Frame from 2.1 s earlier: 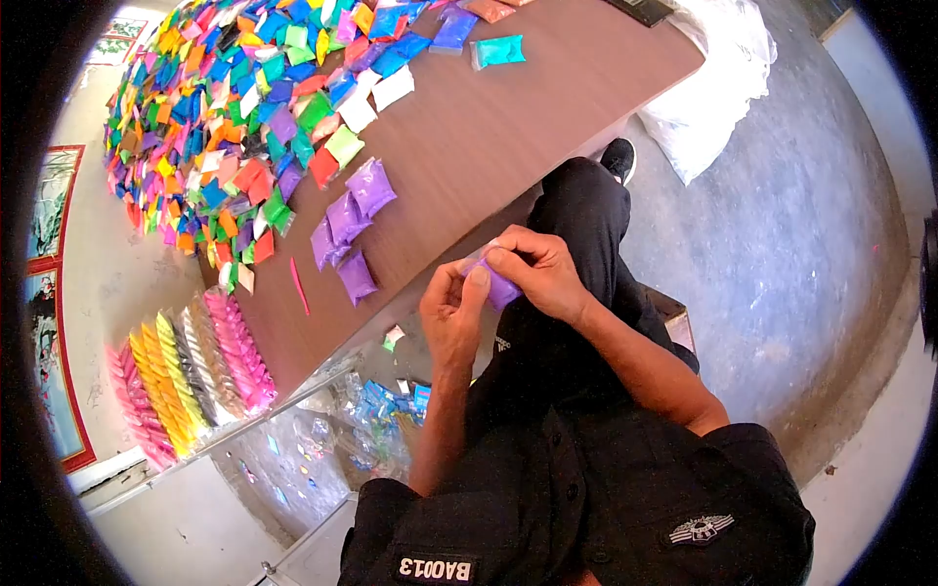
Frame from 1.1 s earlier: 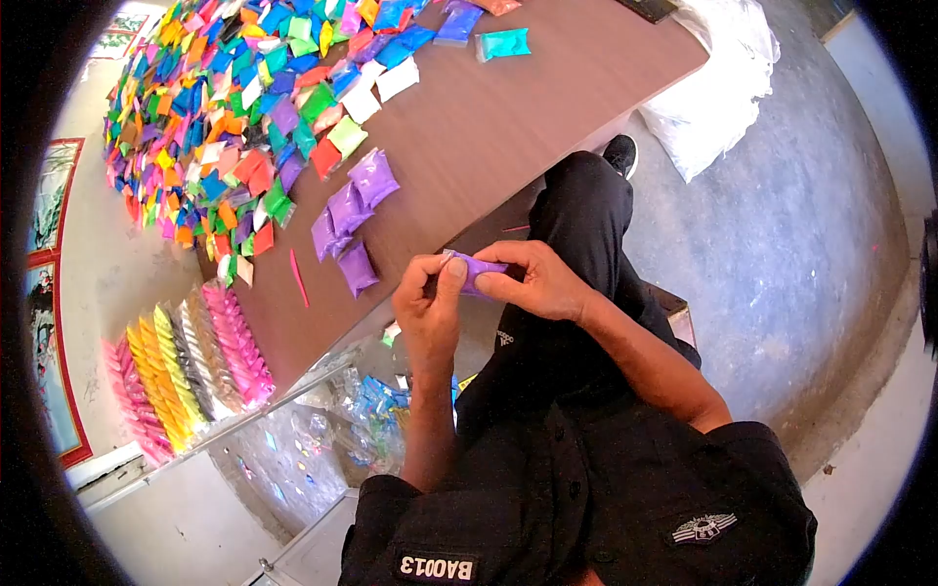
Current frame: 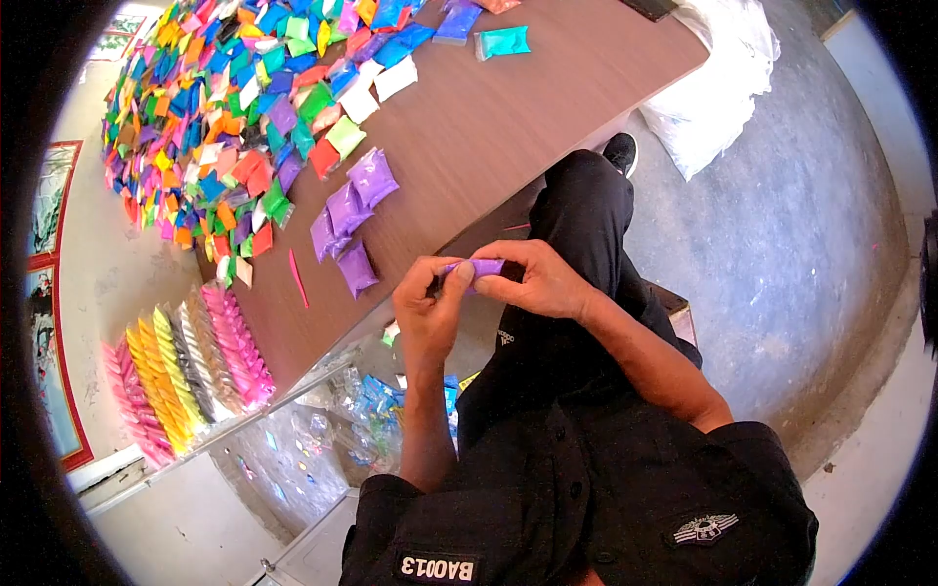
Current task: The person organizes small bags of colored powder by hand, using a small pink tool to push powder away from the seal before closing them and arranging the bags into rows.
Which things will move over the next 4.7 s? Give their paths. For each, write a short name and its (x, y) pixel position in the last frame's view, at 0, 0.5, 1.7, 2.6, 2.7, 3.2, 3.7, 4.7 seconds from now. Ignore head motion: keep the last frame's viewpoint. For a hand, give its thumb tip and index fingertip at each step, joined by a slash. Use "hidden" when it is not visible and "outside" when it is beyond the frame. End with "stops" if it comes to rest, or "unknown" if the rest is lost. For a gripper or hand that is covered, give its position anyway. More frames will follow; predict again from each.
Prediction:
small zip bag of purple powder: (476, 268) (476, 264) (472, 253) (481, 259) (485, 256) (487, 247) (497, 241) (487, 265)
left hand: (466, 267)/(464, 265) (469, 271)/(466, 266) (468, 267)/(465, 257) (488, 274)/(486, 268) (494, 274)/(490, 268) (492, 269)/(490, 271) (502, 266)/(496, 263) (472, 261)/(472, 258)
right hand: (481, 284)/(473, 270) (484, 277)/(475, 265) (486, 263)/(474, 251) (491, 260)/(480, 254) (494, 255)/(484, 252) (496, 247)/(485, 245) (504, 244)/(495, 240) (487, 255)/(480, 252)

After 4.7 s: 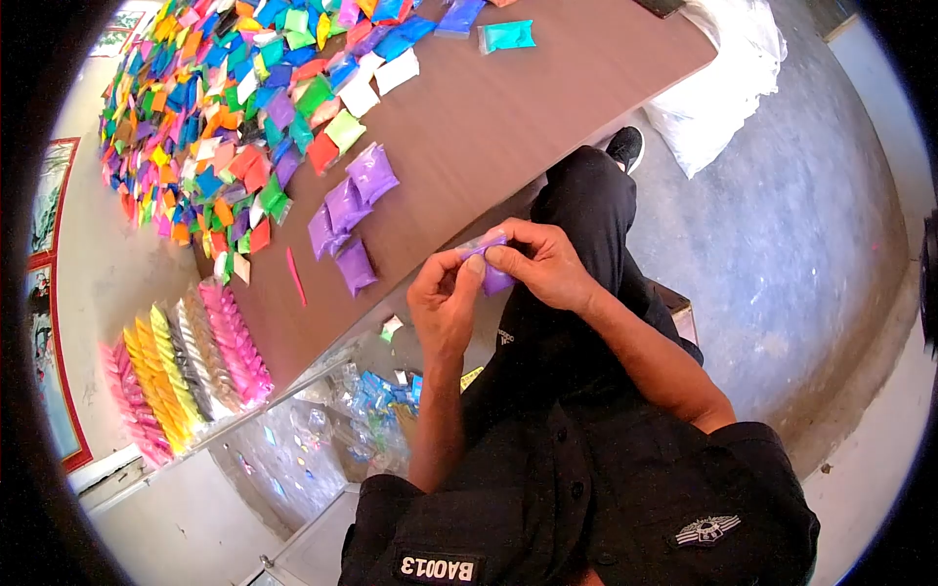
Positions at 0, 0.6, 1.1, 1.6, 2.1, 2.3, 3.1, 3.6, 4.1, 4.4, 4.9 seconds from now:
small zip bag of purple powder: (490, 264) (473, 275) (461, 273) (462, 267) (466, 266) (462, 267) (461, 271) (460, 277) (466, 279) (471, 280) (468, 268)
left hand: (474, 260)/(474, 256) (454, 269)/(454, 267) (458, 286)/(454, 279) (462, 283)/(460, 281) (471, 284)/(467, 285) (475, 286)/(470, 283) (457, 281)/(459, 285) (452, 280)/(456, 286) (449, 277)/(452, 277) (452, 277)/(454, 276) (473, 283)/(469, 277)
right hand: (490, 254)/(482, 250) (471, 264)/(463, 260) (466, 263)/(457, 259) (471, 273)/(460, 266) (474, 265)/(464, 265) (469, 268)/(460, 267) (467, 270)/(459, 268) (465, 277)/(459, 275) (466, 276)/(458, 272) (470, 269)/(462, 266) (471, 259)/(463, 256)

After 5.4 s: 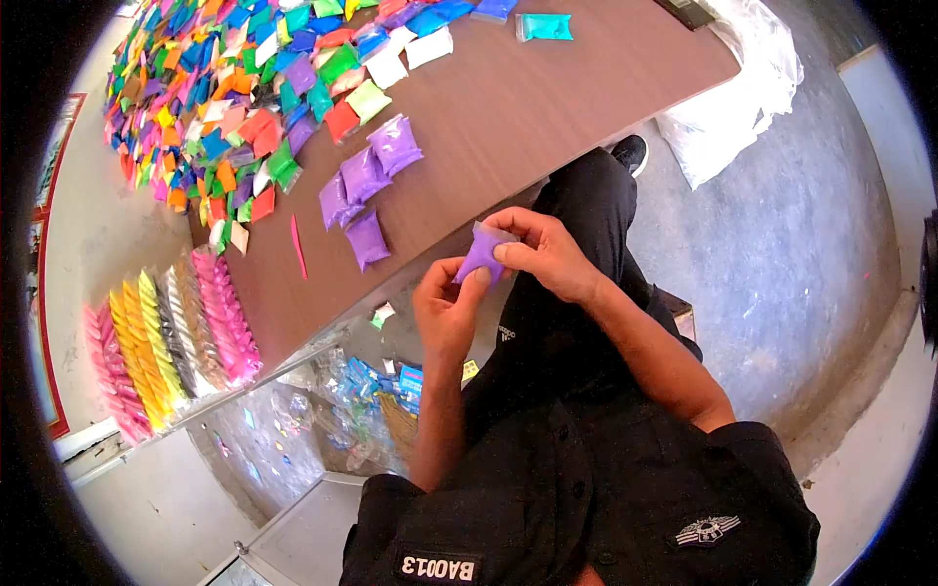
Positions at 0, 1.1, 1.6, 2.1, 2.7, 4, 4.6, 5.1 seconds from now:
right hand: (495, 248)/(482, 233) (490, 253)/(484, 248) (490, 258)/(485, 257) (494, 255)/(486, 253) (488, 261)/(482, 253) (488, 255)/(483, 251) (492, 248)/(483, 238) (489, 262)/(478, 249)

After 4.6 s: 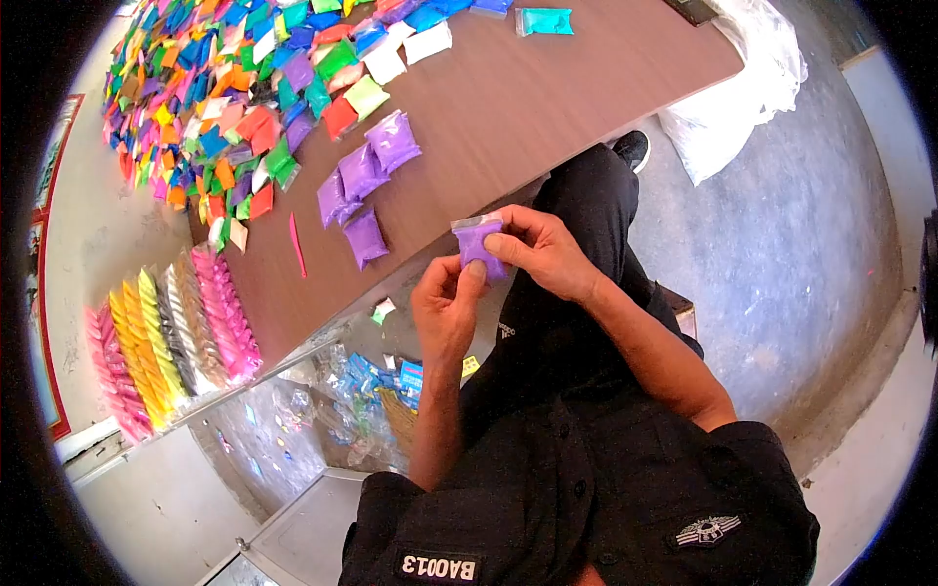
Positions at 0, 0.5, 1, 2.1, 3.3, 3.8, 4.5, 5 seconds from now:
small zip bag of purple powder: (479, 248) (481, 255) (488, 268) (488, 266) (488, 271) (489, 271) (485, 255) (481, 257)
left hand: (476, 263)/(480, 265) (473, 266)/(475, 264) (477, 268)/(476, 268) (479, 267)/(479, 271) (463, 263)/(461, 261) (465, 263)/(464, 261) stops
right hand: (491, 246)/(482, 235) (489, 260)/(477, 246) (491, 261)/(482, 255) (493, 259)/(482, 253) (489, 282)/(483, 269) (488, 282)/(482, 268) (495, 256)/(484, 247) (492, 262)/(483, 252)

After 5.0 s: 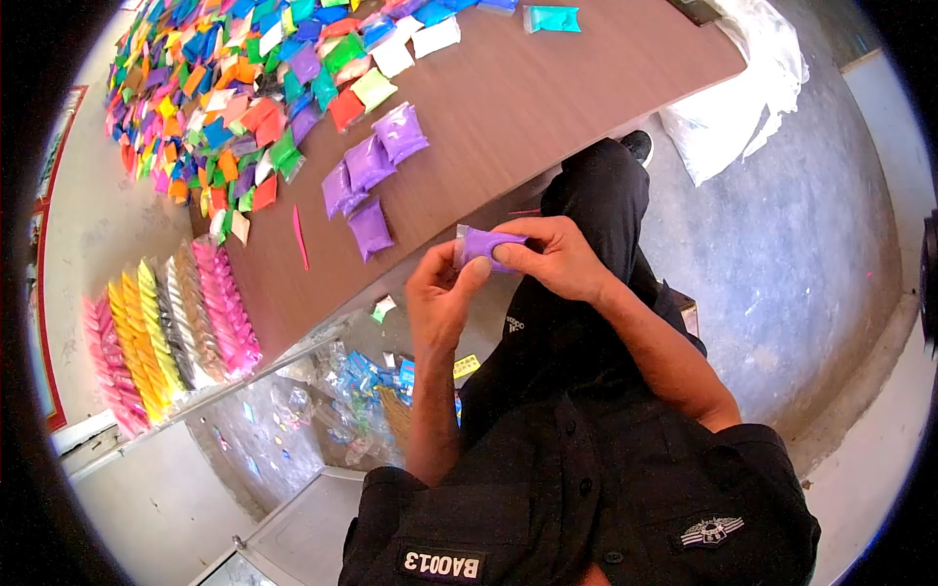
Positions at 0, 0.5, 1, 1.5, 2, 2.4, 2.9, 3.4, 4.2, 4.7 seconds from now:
small zip bag of purple powder: (488, 249) (484, 250) (506, 119) (488, 118) (486, 118) (482, 119) (491, 117) (491, 117) (504, 111) (515, 112)
thin pink plastic tool: (300, 237) (300, 237) (300, 237) (300, 237) (300, 237) (300, 237) (300, 237) (300, 237) (294, 222) (288, 222)
left hand: (479, 256)/(478, 252) (478, 263)/(474, 259) (284, 252)/(277, 251) (295, 248)/(289, 248) (292, 245)/(287, 244) (295, 245)/(290, 246) (292, 242)/(288, 242) (293, 243)/(289, 245) (294, 242)/(290, 244) (286, 231)/(282, 231)
right hand: (499, 253)/(490, 243) (495, 259)/(488, 245) (517, 116)/(517, 90) (503, 114)/(500, 91) (500, 149)/(488, 102) (501, 160)/(487, 103) (505, 163)/(490, 108) (507, 168)/(493, 106) (516, 151)/(506, 103) (525, 151)/(522, 113)

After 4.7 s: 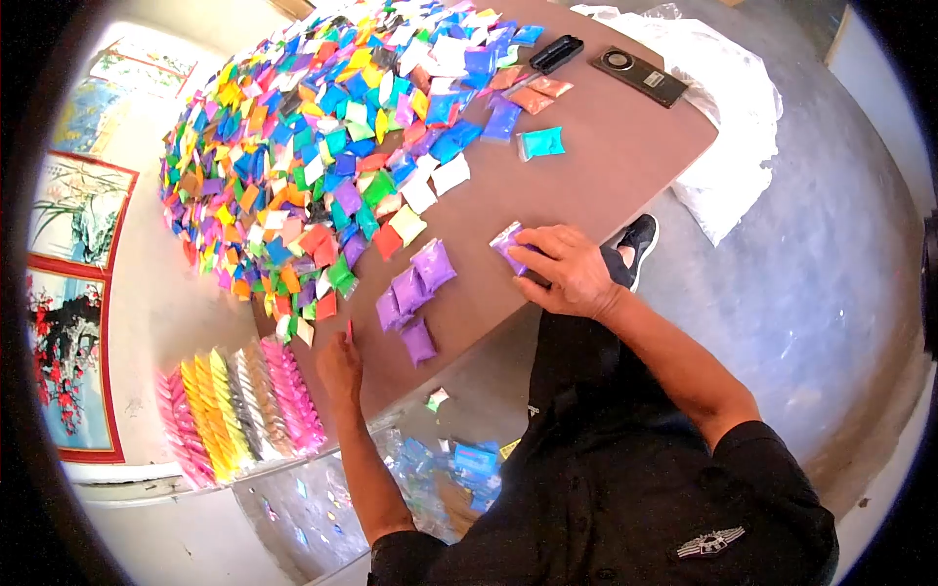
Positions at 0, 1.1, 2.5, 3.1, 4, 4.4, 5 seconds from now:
small zip bag of purple powder: (513, 249) (540, 270) (543, 271) (540, 271) (551, 240) stops
thin pink plastic tool: (349, 333) (518, 271) (537, 234) (517, 255) (539, 248) (529, 229) (548, 219)
left hand: (348, 340)/(344, 339) (509, 275)/(506, 274) (527, 235)/(522, 235) (509, 260)/(503, 263) (534, 257)/(530, 254) (521, 235)/(517, 235) (539, 223)/(535, 224)
right hand: (526, 278)/(518, 250) (548, 299)/(545, 278) (550, 296)/(544, 277) (548, 295)/(541, 277) (571, 243)/(572, 228) stops

